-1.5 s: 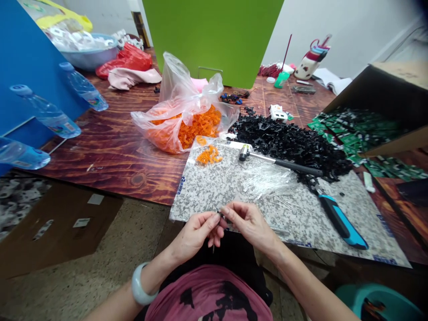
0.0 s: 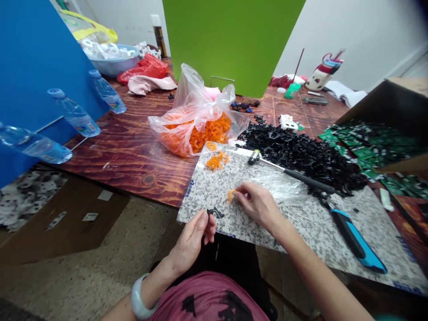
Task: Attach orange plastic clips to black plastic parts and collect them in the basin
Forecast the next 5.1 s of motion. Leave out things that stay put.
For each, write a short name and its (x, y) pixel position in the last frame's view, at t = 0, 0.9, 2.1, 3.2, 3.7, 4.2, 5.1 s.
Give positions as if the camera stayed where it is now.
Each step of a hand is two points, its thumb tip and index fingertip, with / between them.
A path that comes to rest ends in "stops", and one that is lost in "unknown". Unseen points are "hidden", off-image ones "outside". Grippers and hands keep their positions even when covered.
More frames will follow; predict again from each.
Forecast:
black plastic part: (215, 213) (227, 219) (230, 236) hidden hidden hidden hidden
orange plastic clip: (230, 195) (229, 220) (230, 240) hidden hidden hidden hidden
thin metal pick tool: (217, 253) hidden hidden hidden hidden (246, 252) (233, 253)
left hand: (208, 212)/(215, 226) (229, 227)/(230, 239) (229, 244)/(230, 260) unknown
right hand: (235, 196)/(236, 198) (238, 223)/(236, 222) (237, 239)/(237, 244) outside (346, 189)/(348, 184) (368, 191)/(357, 201) (296, 216)/(294, 219)

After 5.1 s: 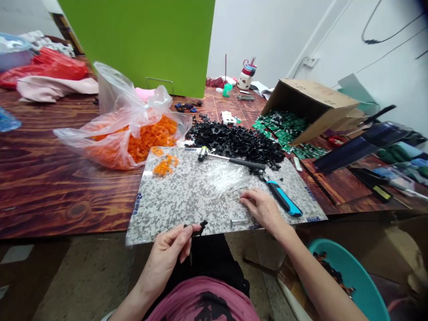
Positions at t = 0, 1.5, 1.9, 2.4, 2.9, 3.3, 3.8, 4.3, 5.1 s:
black plastic part: (199, 229) (192, 228) (190, 226) (189, 231) (189, 239) (190, 246) (194, 241) (192, 239) (190, 225)
left hand: (192, 227)/(202, 230) (189, 235)/(196, 227) (187, 232)/(197, 229) (188, 234)/(193, 246) (190, 247)/(189, 268) (198, 255)/(193, 271) (197, 248)/(196, 251) (196, 249)/(196, 254) (186, 230)/(191, 225)
right hand: (244, 198)/(244, 201) (195, 241)/(196, 249) (192, 244)/(190, 240) (197, 240)/(198, 237) (201, 249)/(198, 248) (202, 259)/(208, 247) (200, 257)/(209, 241) (198, 246)/(203, 251) (198, 235)/(198, 239)

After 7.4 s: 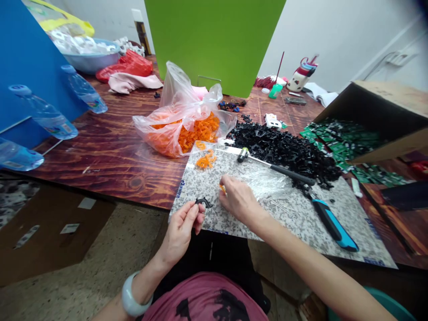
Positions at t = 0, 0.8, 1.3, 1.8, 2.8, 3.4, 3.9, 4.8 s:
black plastic part: (203, 202) (202, 203) (210, 211) (210, 211) (228, 231) hidden hidden hidden
orange plastic clip: (223, 189) (216, 199) (212, 211) (212, 214) (228, 235) hidden hidden hidden
thin metal pick tool: (211, 251) (211, 254) hidden hidden hidden (234, 246) hidden hidden
left hand: (201, 207)/(205, 212) (195, 209)/(204, 215) (213, 219)/(217, 222) (213, 220)/(216, 226) (220, 237)/(230, 236) (221, 243)/(233, 234) unknown
right hand: (222, 191)/(220, 188) (221, 198)/(222, 200) (221, 212)/(219, 212) (222, 215)/(221, 214) (231, 244)/(232, 232) (362, 304)/(362, 318) (351, 195)/(352, 193) (267, 216)/(264, 228)

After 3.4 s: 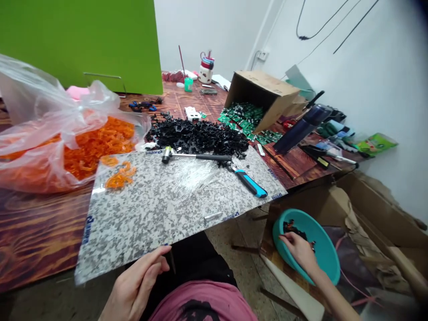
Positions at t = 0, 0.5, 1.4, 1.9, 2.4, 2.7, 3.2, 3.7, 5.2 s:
black plastic part: hidden hidden (174, 220) (166, 228) (158, 236) (156, 231) stops
thin metal pick tool: (173, 262) hidden hidden hidden (165, 268) (159, 274) (147, 280) hidden (150, 279)
right hand: (280, 233)/(283, 242) (256, 161)/(256, 159) (185, 217)/(190, 228) (169, 244)/(181, 253) (217, 186)/(218, 189) (215, 192)/(217, 195) (199, 213)/(200, 216) (167, 244)/(167, 250) (165, 244)/(165, 245)

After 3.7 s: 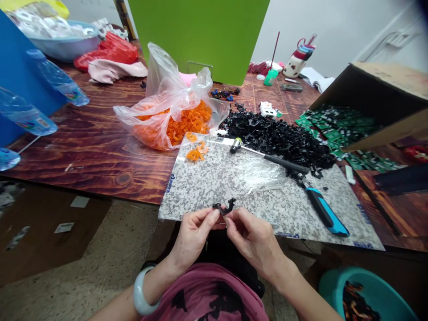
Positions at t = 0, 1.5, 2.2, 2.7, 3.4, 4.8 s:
black plastic part: (224, 208) (224, 207) (225, 215) (218, 219) (216, 218) (213, 211)
small metal pin: (221, 224) (223, 218) (227, 217) hidden hidden hidden
left hand: (222, 213)/(231, 210) (224, 211)/(225, 221) (222, 219)/(220, 231) (224, 223)/(217, 234) (220, 223)/(211, 228) (215, 212)/(221, 216)
right hand: (230, 222)/(229, 227) (229, 221)/(229, 222) (231, 221)/(227, 216) (226, 230)/(226, 225) (224, 230)/(228, 222) (224, 216)/(220, 207)

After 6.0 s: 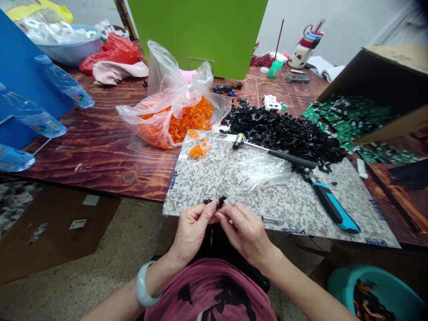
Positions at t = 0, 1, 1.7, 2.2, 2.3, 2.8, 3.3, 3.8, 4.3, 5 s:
black plastic part: (216, 202) (215, 207) (214, 218) (214, 216) (213, 217) (212, 207) (215, 205) (211, 211) (198, 197) (202, 195)
orange plastic clip: hidden hidden hidden hidden hidden hidden hidden hidden (205, 148) (211, 191)
thin metal pick tool: (211, 238) (212, 237) (212, 240) (212, 242) (212, 243) (210, 239) (210, 241) (207, 242) (204, 243) (203, 241)
left hand: (218, 206)/(224, 209) (217, 211)/(220, 224) (217, 218)/(219, 230) (214, 216)/(216, 227) (215, 218)/(214, 230) (209, 205)/(216, 211) (212, 211)/(220, 220) (211, 218)/(212, 236) (190, 194)/(197, 208) (196, 195)/(199, 209)
right hand: (223, 216)/(219, 222) (223, 213)/(223, 218) (225, 227)/(232, 224) (221, 224)/(223, 221) (220, 223)/(223, 225) (218, 213)/(219, 219) (225, 201)/(220, 198) (218, 211)/(216, 221) (208, 152)/(205, 149) (219, 186)/(218, 195)

